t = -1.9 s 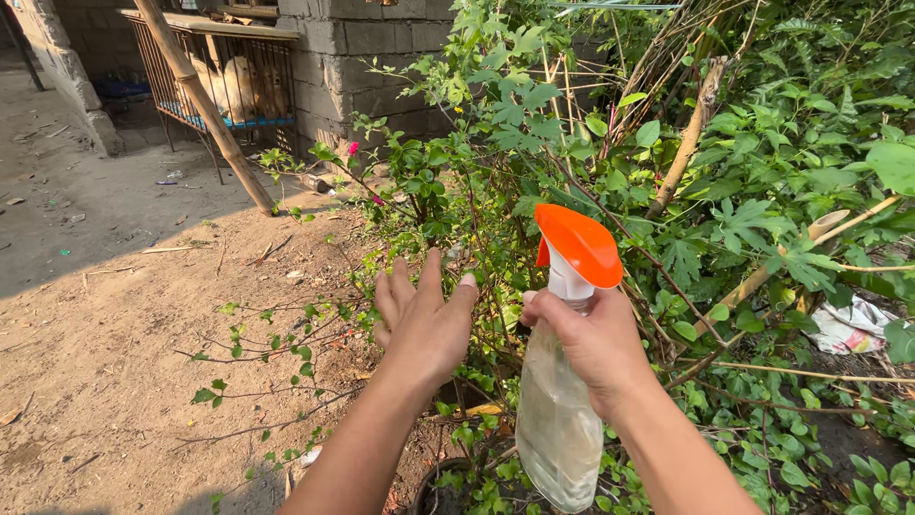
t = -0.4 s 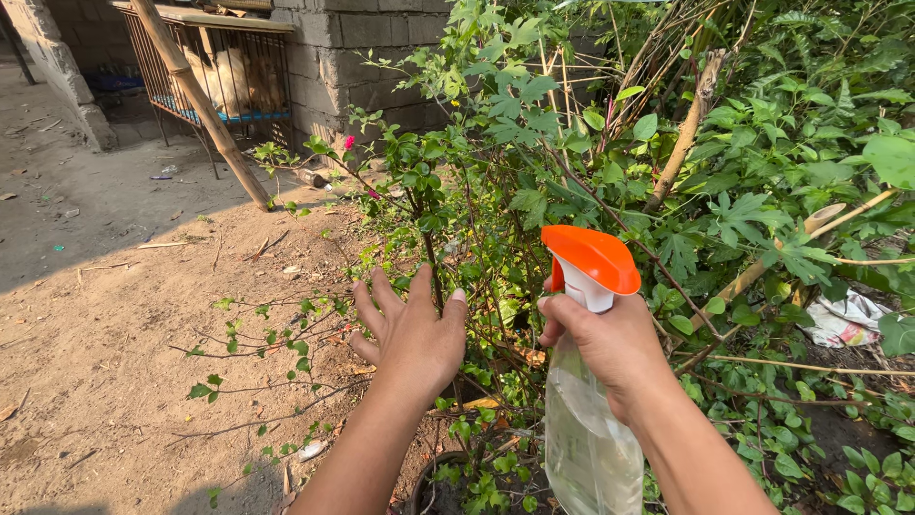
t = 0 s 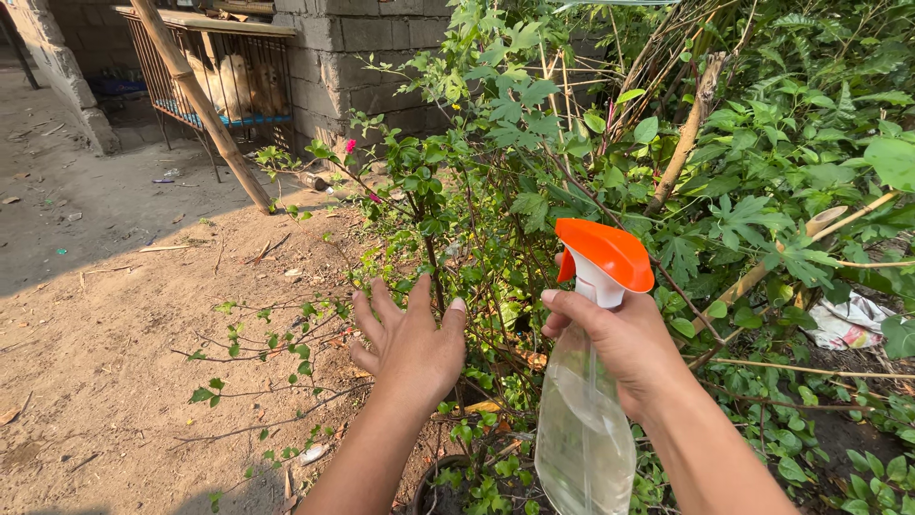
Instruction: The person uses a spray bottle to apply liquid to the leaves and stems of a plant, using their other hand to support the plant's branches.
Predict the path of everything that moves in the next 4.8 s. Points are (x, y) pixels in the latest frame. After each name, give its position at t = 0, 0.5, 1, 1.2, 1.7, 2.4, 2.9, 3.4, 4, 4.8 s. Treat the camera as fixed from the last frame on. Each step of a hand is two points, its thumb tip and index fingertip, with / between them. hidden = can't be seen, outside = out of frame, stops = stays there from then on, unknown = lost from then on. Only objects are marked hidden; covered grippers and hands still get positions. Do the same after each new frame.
clear spray bottle with orange top: (588, 376) (595, 384) (588, 382) (581, 383) (581, 386) (583, 390) (576, 378) (589, 397) (586, 401) (597, 404)
left hand: (460, 307)/(420, 278) (458, 310)/(418, 281) (463, 307)/(423, 278) (457, 307)/(417, 278) (442, 303)/(404, 276) (437, 299)/(399, 270) (436, 303)/(397, 271) (440, 307)/(400, 274) (431, 300)/(387, 267) (439, 293)/(387, 258)
right hand: (550, 298)/(561, 278) (557, 303)/(566, 280) (546, 311)/(564, 281) (545, 313)/(557, 281) (546, 316)/(552, 272) (542, 312)/(550, 277) (550, 303)/(556, 253) (550, 314)/(553, 286) (542, 317)/(546, 293) (548, 317)/(555, 296)

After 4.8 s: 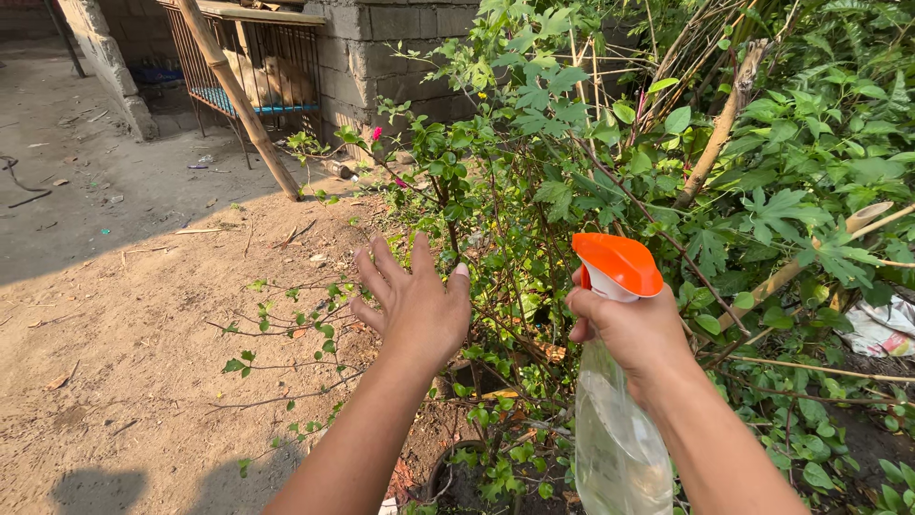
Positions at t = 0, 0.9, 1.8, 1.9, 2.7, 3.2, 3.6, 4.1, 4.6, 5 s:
clear spray bottle with orange top: (616, 386) (623, 367) (597, 405) (598, 413) (611, 393) (670, 391) (691, 414) (701, 408) (701, 390) (688, 379)
left hand: (463, 273)/(414, 238) (467, 262)/(417, 220) (415, 298)/(367, 253) (408, 303)/(359, 259) (409, 300)/(355, 260) (467, 292)/(406, 246) (476, 306)/(412, 258) (477, 312)/(414, 267) (475, 298)/(414, 257) (476, 290)/(415, 248)
right hand: (570, 299)/(578, 279) (589, 285)/(589, 251) (568, 319)/(574, 281) (571, 322)/(578, 290) (575, 316)/(579, 286) (635, 305)/(638, 257) (648, 320)/(646, 292) (663, 306)/(671, 278) (652, 308)/(656, 280) (650, 298)/(650, 274)

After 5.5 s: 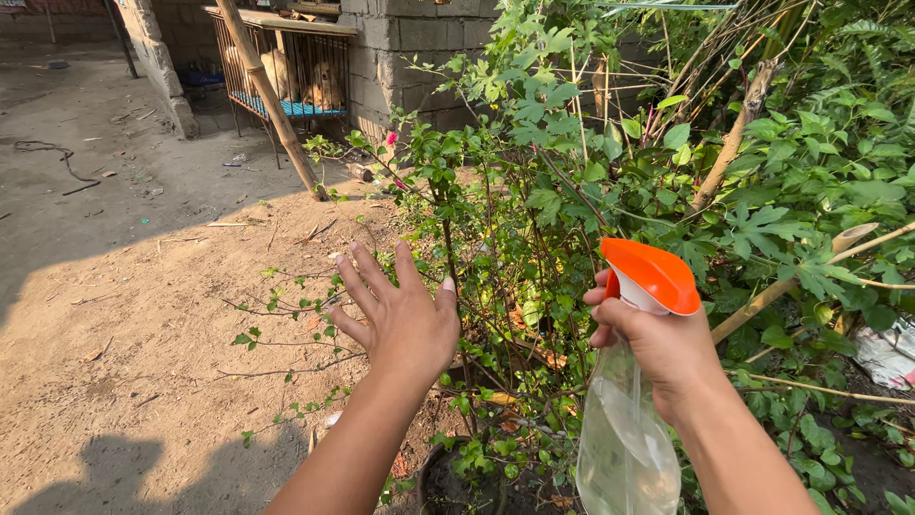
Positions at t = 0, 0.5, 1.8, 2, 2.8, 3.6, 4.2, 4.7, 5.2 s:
clear spray bottle with orange top: (629, 388) (644, 405) (656, 422) (666, 430) (722, 440) (832, 481) (794, 457) (761, 443) (757, 446)
left hand: (447, 288)/(395, 245) (456, 290)/(405, 247) (464, 300)/(415, 255) (472, 309)/(423, 264) (536, 329)/(480, 286) (597, 329)/(547, 294) (579, 324)/(527, 289) (552, 322)/(501, 287) (545, 327)/(494, 293)
right hand: (599, 310)/(602, 283) (600, 323)/(604, 299) (617, 326)/(627, 304) (631, 335)/(641, 309) (689, 343)/(689, 300) (777, 379)/(778, 347) (752, 355)/(757, 330) (722, 350)/(720, 311) (715, 353)/(712, 319)

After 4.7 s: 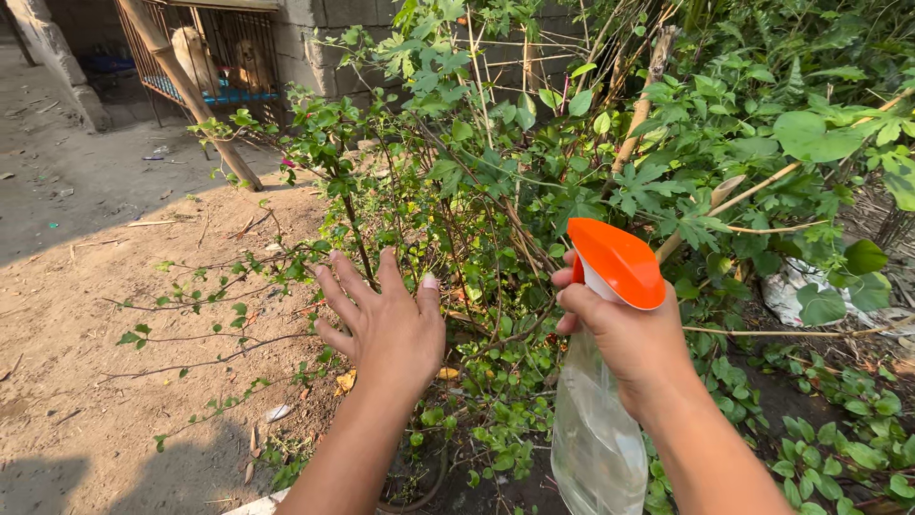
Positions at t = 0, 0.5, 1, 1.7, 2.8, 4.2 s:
clear spray bottle with orange top: (599, 372) (596, 376) (587, 374) (523, 387) (557, 368) (515, 372)
left hand: (428, 284)/(382, 254) (422, 288)/(376, 261) (426, 281)/(381, 252) (378, 285)/(334, 253) (416, 274)/(370, 240) (374, 272)/(320, 236)
right hand: (566, 292)/(568, 257) (562, 296)/(563, 266) (548, 295)/(553, 251) (490, 310)/(499, 291) (522, 300)/(525, 281) (475, 310)/(477, 280)

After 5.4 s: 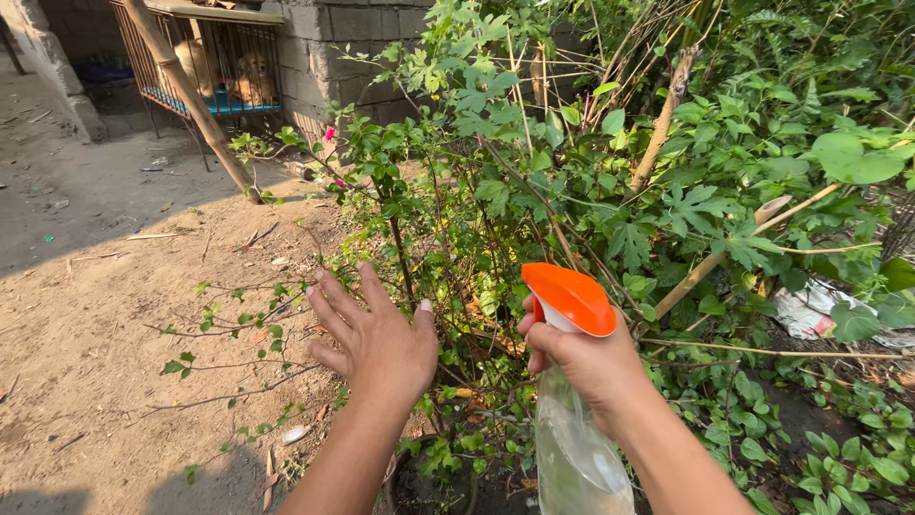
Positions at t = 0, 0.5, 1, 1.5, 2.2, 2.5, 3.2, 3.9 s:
clear spray bottle with orange top: (575, 402) (575, 402) (609, 427) (610, 449) (620, 493) (654, 496) (649, 486) (606, 460)
left hand: (425, 308)/(356, 266) (425, 310)/(361, 270) (434, 315)/(376, 277) (435, 311)/(384, 272) (480, 317)/(442, 277) (508, 321)/(471, 282) (508, 324)/(474, 285) (488, 308)/(458, 271)
right hand: (530, 333)/(529, 309) (540, 326)/(539, 298) (570, 337)/(577, 314) (579, 354)/(590, 331) (599, 389)/(613, 370) (617, 393)/(625, 370) (621, 382)/(633, 361) (589, 365)/(603, 345)

